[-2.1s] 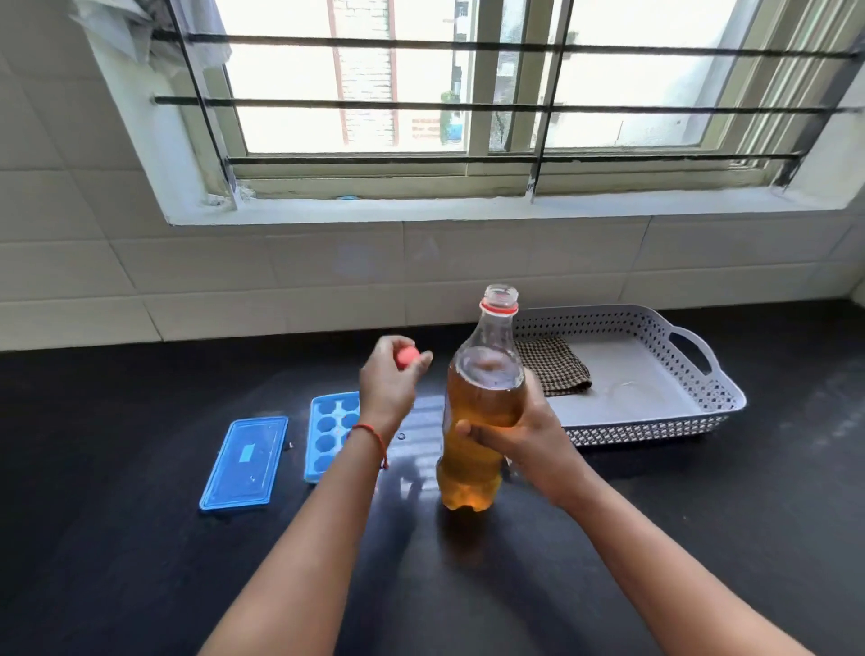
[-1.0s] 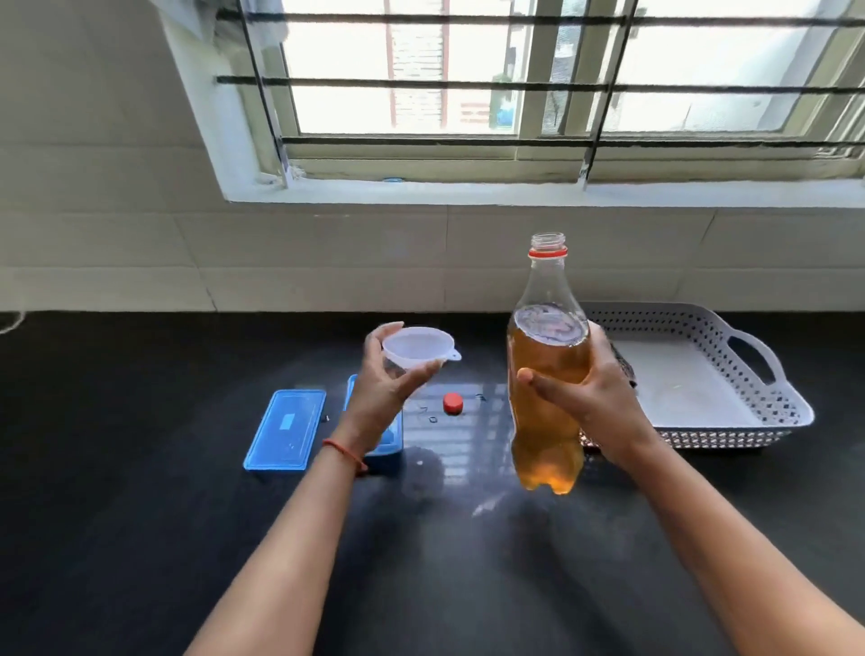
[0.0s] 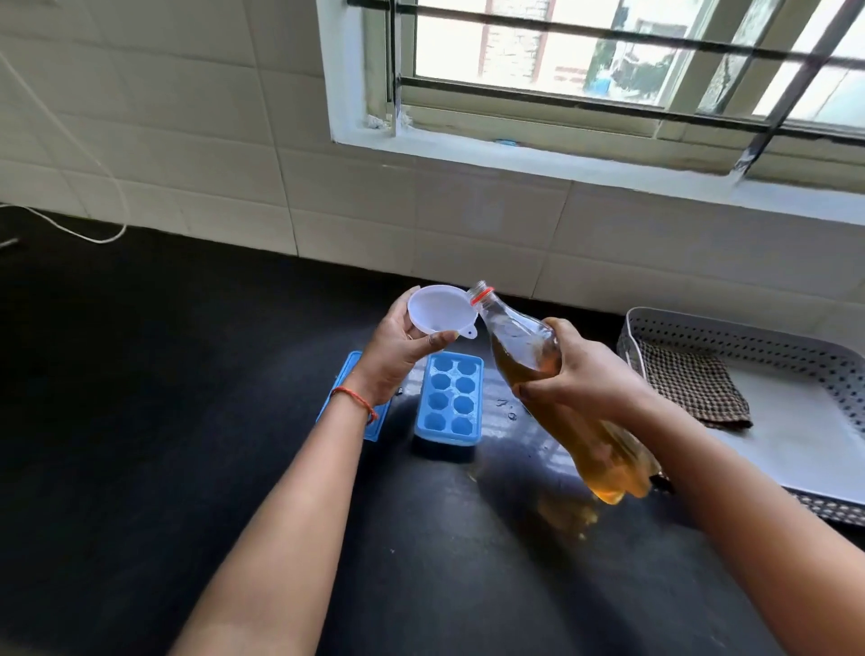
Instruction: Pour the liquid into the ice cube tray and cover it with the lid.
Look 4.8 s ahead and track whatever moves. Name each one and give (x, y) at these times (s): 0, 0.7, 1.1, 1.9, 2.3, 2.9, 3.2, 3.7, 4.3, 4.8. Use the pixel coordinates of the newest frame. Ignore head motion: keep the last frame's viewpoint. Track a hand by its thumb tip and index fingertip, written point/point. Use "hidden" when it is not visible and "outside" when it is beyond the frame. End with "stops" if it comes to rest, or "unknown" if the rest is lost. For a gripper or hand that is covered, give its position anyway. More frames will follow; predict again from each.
clear plastic bottle of amber liquid: (561, 403) (570, 404) (573, 405) (574, 411) (574, 410) (571, 408) (575, 417) (581, 427) stops
white plastic funnel: (442, 311) (444, 316) (447, 316) (446, 319) (445, 319) (450, 315) (447, 322) (444, 332) stops
left hand: (457, 340)/(442, 299) (455, 344)/(443, 304) (461, 345)/(448, 303) (457, 350)/(446, 306) (456, 350)/(446, 305) (462, 346)/(447, 302) (459, 353)/(445, 305) (454, 362)/(442, 313) stops
right hand: (515, 388)/(536, 316) (516, 388)/(539, 314) (517, 387)/(540, 314) (515, 396)/(535, 327) (517, 396)/(536, 325) (513, 392)/(541, 322) (517, 400)/(543, 326) (515, 414)/(537, 341) stops

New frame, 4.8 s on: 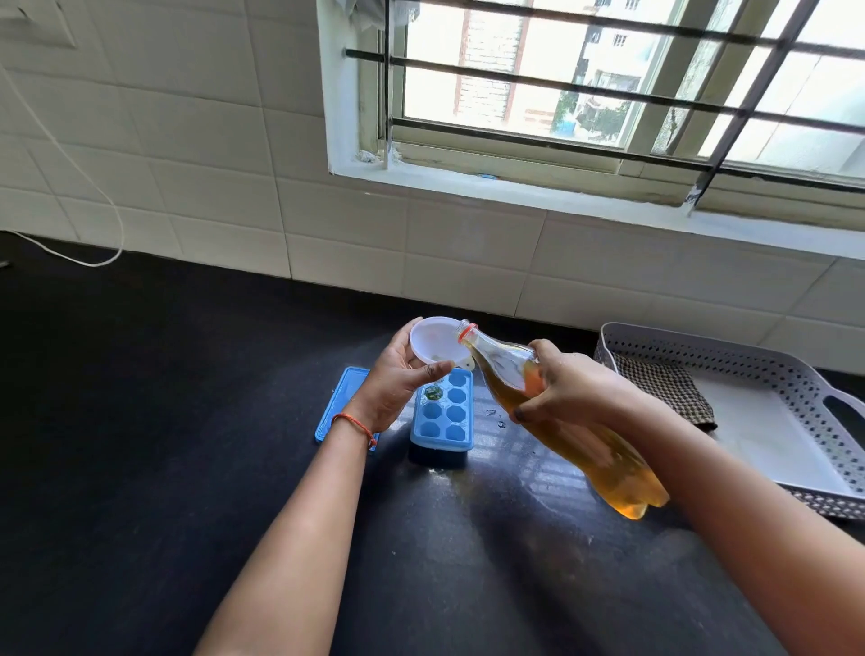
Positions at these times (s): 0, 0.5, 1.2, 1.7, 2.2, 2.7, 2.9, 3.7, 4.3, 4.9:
clear plastic bottle of amber liquid: (568, 426) (566, 433) (577, 450) (570, 445) (572, 454) (582, 470) (582, 471) (582, 466) (598, 473) (606, 478)
white plastic funnel: (441, 341) (441, 350) (435, 362) (436, 359) (436, 370) (434, 378) (435, 379) (437, 379) (457, 385) (460, 388)
left hand: (450, 371)/(441, 328) (447, 380)/(434, 334) (442, 396)/(429, 348) (446, 394)/(433, 345) (445, 403)/(433, 353) (446, 414)/(431, 362) (447, 414)/(429, 362) (447, 416)/(431, 361) (469, 423)/(453, 364) (473, 426)/(457, 367)
right hand: (507, 414)/(526, 347) (510, 420)/(529, 354) (511, 441)/(526, 369) (507, 436)/(524, 360) (510, 445)/(528, 369) (515, 461)/(530, 386) (516, 462)/(531, 380) (517, 457)/(533, 370) (534, 462)/(550, 377) (542, 472)/(558, 392)

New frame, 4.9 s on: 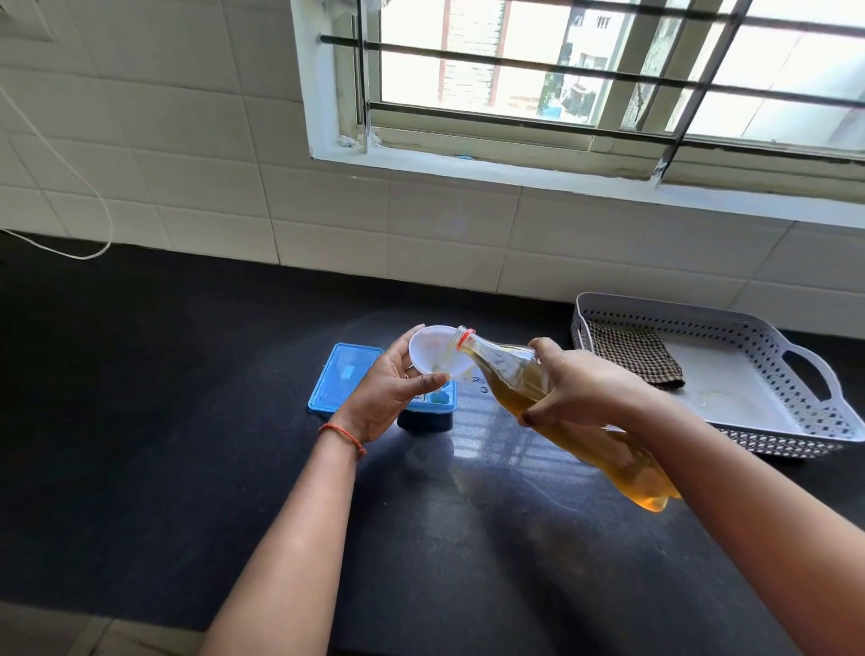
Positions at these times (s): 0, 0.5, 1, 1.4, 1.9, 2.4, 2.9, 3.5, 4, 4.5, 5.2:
clear plastic bottle of amber liquid: (574, 423) (572, 419) (568, 405) (569, 404) (568, 405) (564, 393) (561, 387) (558, 386) (557, 377) stops
white plastic funnel: (441, 350) (442, 347) (443, 334) (444, 335) (444, 335) (445, 320) (443, 315) (442, 316) (449, 301) stops
left hand: (451, 382)/(439, 334) (447, 378)/(436, 332) (453, 365)/(442, 323) (452, 367)/(444, 324) (450, 366)/(441, 324) (453, 350)/(441, 309) (454, 346)/(439, 304) (451, 346)/(438, 305) (458, 330)/(450, 296) (454, 329)/(447, 292) (453, 327)/(444, 290)
right hand: (516, 420)/(531, 351) (515, 412)/(529, 341) (511, 397)/(528, 333) (514, 398)/(528, 339) (511, 399)/(527, 336) (507, 383)/(527, 319) (506, 380)/(525, 329) (502, 377)/(522, 323) (499, 369)/(526, 317) (501, 369)/(524, 318) (501, 368)/(521, 311)

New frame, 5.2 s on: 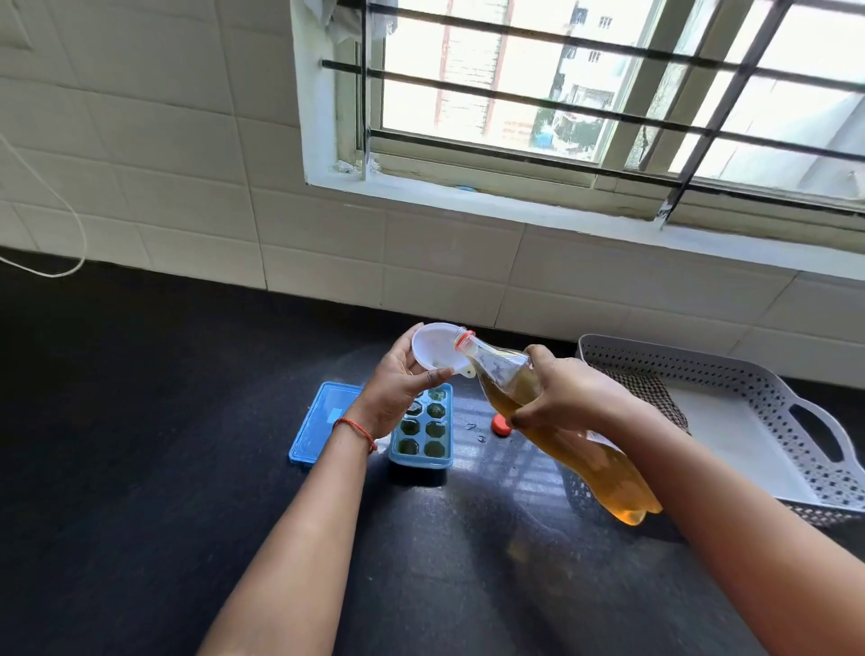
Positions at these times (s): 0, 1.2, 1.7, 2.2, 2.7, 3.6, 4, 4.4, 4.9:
clear plastic bottle of amber liquid: (564, 431) (556, 392) (553, 392) (553, 392) (553, 392) (586, 400) (575, 399) stops
red bottle cap: (501, 425) (501, 425) (501, 425) (501, 425) (501, 417) (617, 287) (615, 295) (615, 307) (610, 298)
white plastic funnel: (443, 348) (441, 344) (453, 380) (596, 517) (586, 517) stops
left hand: (451, 375)/(443, 333) (447, 370)/(426, 331) (472, 406)/(449, 362) (507, 435)/(499, 397) (501, 420)/(507, 417) (642, 358)/(587, 274) (620, 372)/(595, 332) (622, 375)/(596, 334) (619, 378)/(583, 324)
right hand: (504, 426)/(525, 361) (528, 402)/(581, 342) (540, 470)/(537, 474) (623, 488)/(628, 494) (621, 455)/(623, 436) (594, 290)/(582, 274) (604, 309)/(567, 297) (557, 279)/(620, 309) (597, 319)/(578, 275)

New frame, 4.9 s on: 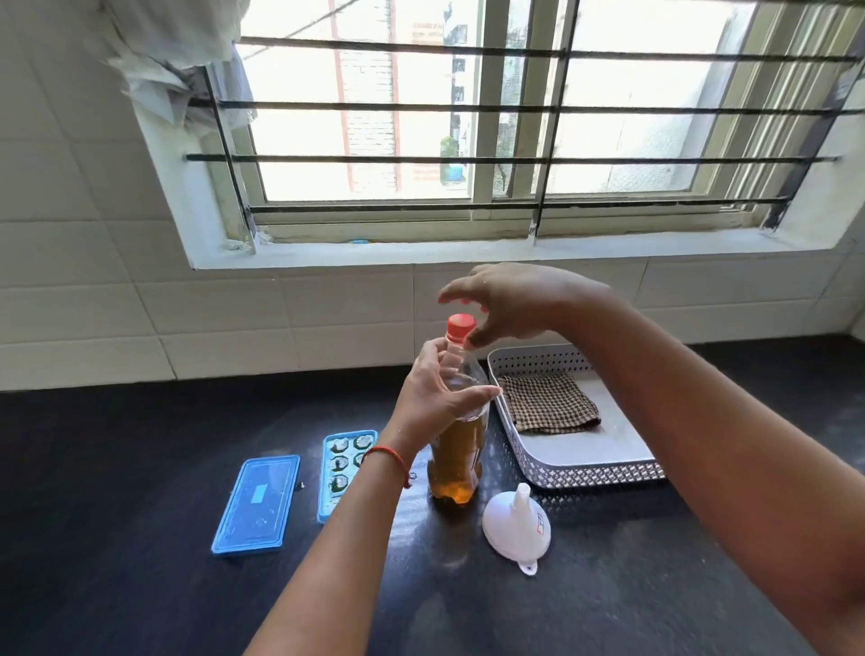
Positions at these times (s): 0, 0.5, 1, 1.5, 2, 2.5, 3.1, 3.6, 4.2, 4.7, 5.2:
clear plastic bottle of amber liquid: (458, 422) (459, 422) (463, 424) (471, 426) (476, 389) (646, 310) (635, 338) stops
red bottle cap: (461, 325) (463, 332) (465, 331) (469, 330) (469, 289) (677, 224) (658, 267) stops
white plastic funnel: (516, 525) (516, 525) (516, 525) (516, 525) (516, 525) (516, 525) (516, 525) (516, 527) (640, 426) (649, 437) (649, 437)
left hand: (499, 389)/(463, 347) (498, 400)/(467, 361) (502, 414)/(458, 361) (509, 408)/(453, 359) (517, 356)/(450, 321) (545, 361)/(515, 340) (510, 403)/(499, 380) (509, 421)/(505, 394) (516, 429)/(517, 406) (333, 426)/(293, 427) (295, 477)/(213, 496)
right hand: (460, 344)/(442, 307) (439, 319)/(442, 319) (437, 324)/(473, 323) (450, 342)/(464, 331) (518, 378)/(512, 338) (615, 328)/(663, 301) (611, 360)/(648, 352) (510, 508)/(509, 483) (656, 403)/(648, 401) (546, 395)/(550, 376) (415, 435)/(413, 425)

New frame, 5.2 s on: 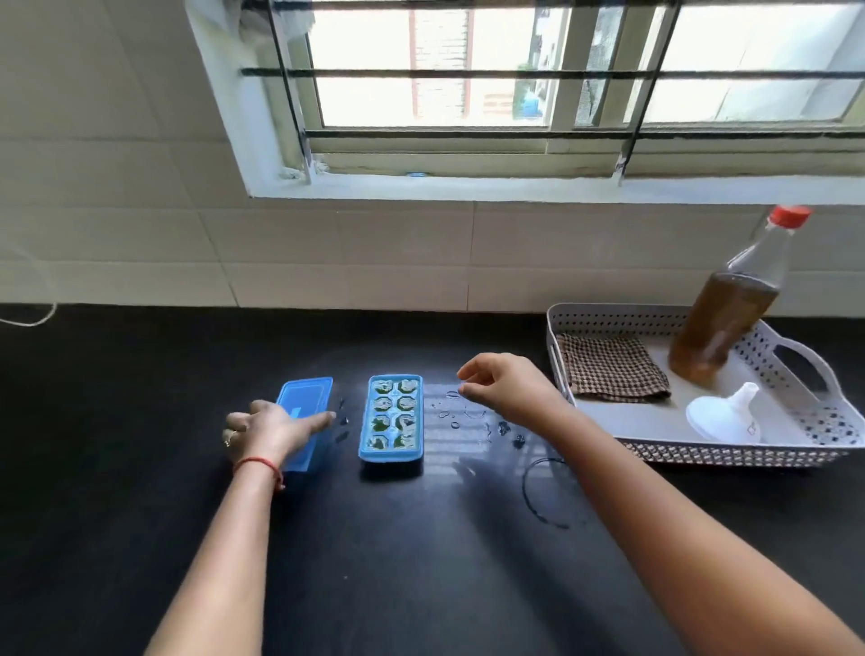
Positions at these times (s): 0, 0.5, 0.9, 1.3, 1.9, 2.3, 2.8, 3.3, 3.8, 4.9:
blue ice cube tray: (393, 417) (393, 417) (393, 417) (393, 417) (393, 417) (392, 420) (396, 420) (397, 424) (385, 442) (784, 543)
blue rectangular tray lid: (301, 417) (380, 386) (399, 417) (395, 415) (390, 414) (395, 417) (399, 417) (401, 421) (389, 437) (782, 535)
left hand: (339, 411)/(266, 419) (355, 362)/(371, 366) (370, 401)/(374, 398) (383, 398)/(386, 398) (369, 388)/(386, 381) (385, 405)/(370, 378) (369, 374)/(372, 388) (361, 391)/(366, 395) (343, 430)/(339, 441) (719, 525)/(704, 519)
right hand: (460, 386)/(460, 375) (407, 367)/(406, 360) (424, 404)/(420, 389) (418, 402)/(420, 391) (412, 400)/(418, 380) (413, 400)/(413, 395) (408, 384)/(412, 387) (414, 393)/(420, 400) (432, 431)/(439, 436) (864, 553)/(839, 546)

